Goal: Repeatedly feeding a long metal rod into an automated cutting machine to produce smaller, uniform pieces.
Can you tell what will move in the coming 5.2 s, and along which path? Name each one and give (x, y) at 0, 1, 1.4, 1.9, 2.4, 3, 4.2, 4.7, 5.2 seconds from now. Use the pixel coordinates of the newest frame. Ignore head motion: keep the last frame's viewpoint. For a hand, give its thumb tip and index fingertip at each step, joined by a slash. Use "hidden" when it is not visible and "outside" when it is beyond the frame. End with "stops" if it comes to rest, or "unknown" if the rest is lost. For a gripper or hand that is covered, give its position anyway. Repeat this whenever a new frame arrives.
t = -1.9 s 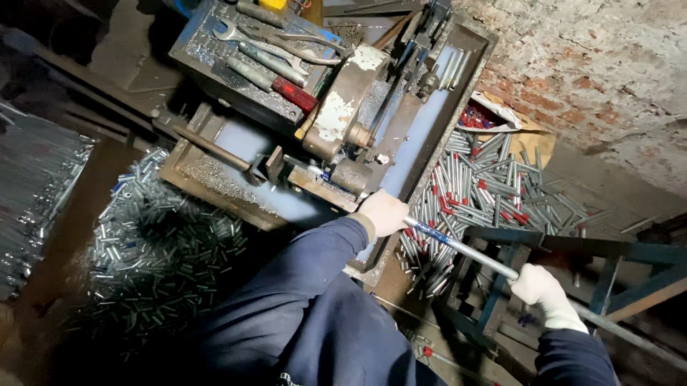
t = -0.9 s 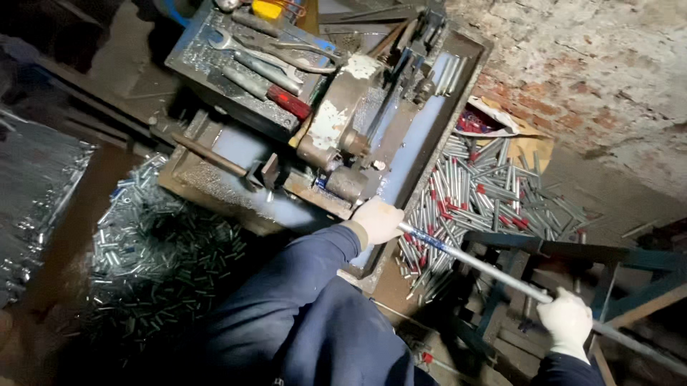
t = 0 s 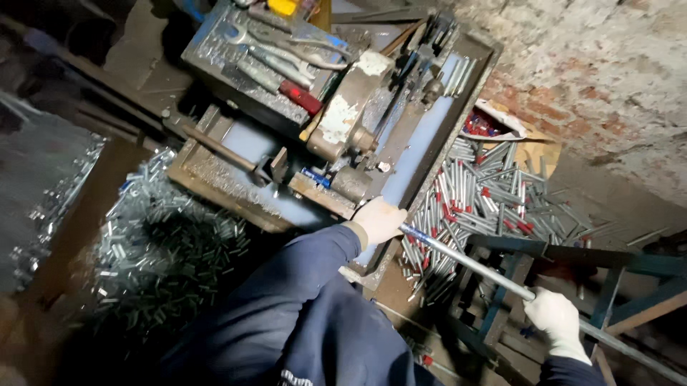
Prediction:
long silver metal rod: (485, 271) (487, 264) (484, 264) (483, 256) (486, 271) (489, 261) (486, 270) stops
right hand: (525, 295)/(531, 302) (533, 299)/(541, 302) (535, 300)/(544, 303) (535, 291)/(542, 288) (506, 281)/(521, 297) (515, 284)/(527, 286) (526, 297)/(535, 302) (527, 299)/(534, 301) (532, 302)/(541, 304)

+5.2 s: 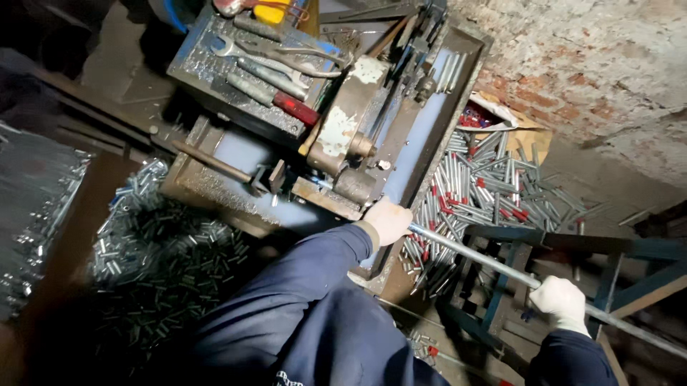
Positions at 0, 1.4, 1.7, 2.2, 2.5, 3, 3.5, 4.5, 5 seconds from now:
right hand: (537, 295)/(545, 295) (511, 281)/(527, 283) (523, 278)/(528, 279) (539, 285)/(546, 277) (541, 298)/(550, 298) (529, 292)/(542, 295) (538, 294)/(546, 294) (510, 274)/(532, 277) (510, 283)/(530, 286)

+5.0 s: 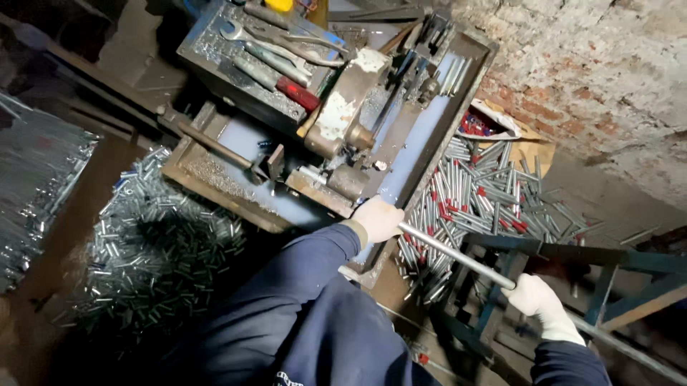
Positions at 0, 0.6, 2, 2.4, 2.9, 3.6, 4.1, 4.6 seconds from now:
long silver metal rod: (483, 270) (485, 255) (485, 268) (483, 264) (480, 256) (486, 268) (487, 265) (486, 255)
right hand: (502, 288)/(522, 294) (515, 280)/(522, 282) (519, 292)/(534, 298) (528, 300)/(538, 302) (528, 288)/(535, 283) (505, 288)/(519, 293) (514, 284)/(522, 287) (520, 282)/(526, 275)

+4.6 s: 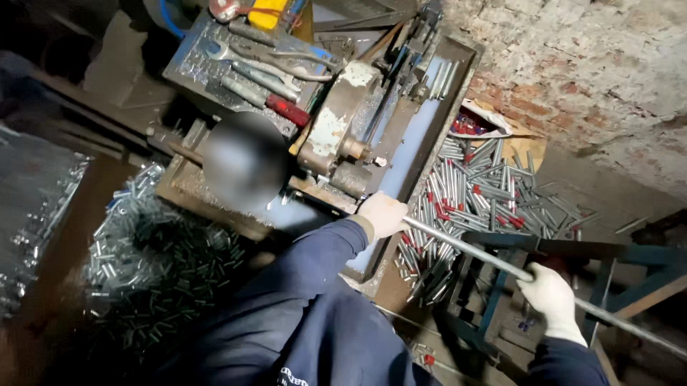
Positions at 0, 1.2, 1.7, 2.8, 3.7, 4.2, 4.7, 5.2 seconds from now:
long silver metal rod: (486, 258) (484, 271) (480, 265) (482, 273) (481, 256) (480, 271) stops
left hand: (409, 230)/(396, 222) (402, 235)/(394, 230) (401, 234)/(394, 229) (400, 245)/(392, 233) (408, 229)/(395, 221) (398, 235)/(392, 229) stops
right hand: (521, 283)/(527, 275) (523, 296)/(538, 301) (533, 296)/(540, 299) (500, 292)/(516, 294) (511, 278)/(519, 268) (520, 293)/(527, 295) (513, 292)/(521, 296) (513, 292)/(520, 296)

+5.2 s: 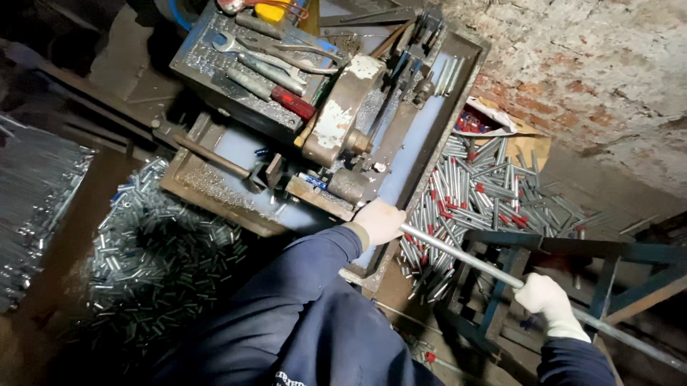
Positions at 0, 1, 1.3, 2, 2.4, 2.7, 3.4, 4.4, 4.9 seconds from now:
long silver metal rod: (485, 268) (489, 264) (488, 258) (490, 269) (489, 260) (486, 254) (485, 266) stops
left hand: (404, 231)/(397, 226) (404, 230)/(396, 223) (409, 226)/(400, 218) (407, 237)/(397, 225) (412, 229)/(403, 220) (416, 223)/(402, 217) (403, 231)/(395, 223) (398, 227)/(394, 221) (402, 231)/(395, 222)
right hand: (518, 289)/(525, 294) (518, 279)/(530, 290) (521, 278)/(527, 279) (502, 283)/(515, 286) (513, 277)/(522, 279) (513, 274)/(524, 275) (533, 297)/(541, 298) (524, 281)/(530, 295) (520, 288)/(529, 293)

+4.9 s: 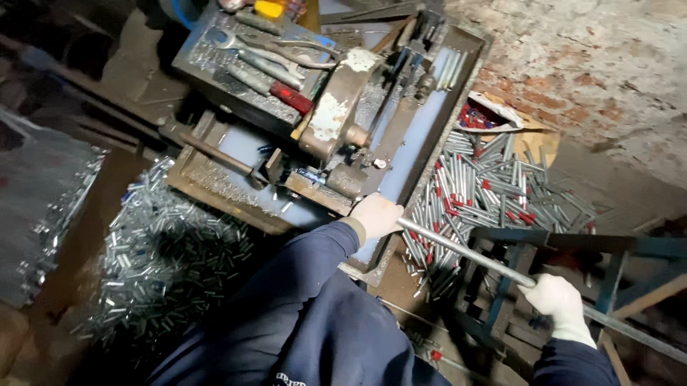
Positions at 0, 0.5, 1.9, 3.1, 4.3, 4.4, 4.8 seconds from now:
right hand: (521, 284)/(530, 289) (535, 288)/(544, 290) (507, 274)/(522, 276) (525, 285)/(540, 293) (532, 285)/(541, 287) (531, 282)/(543, 285) (509, 270)/(527, 270)

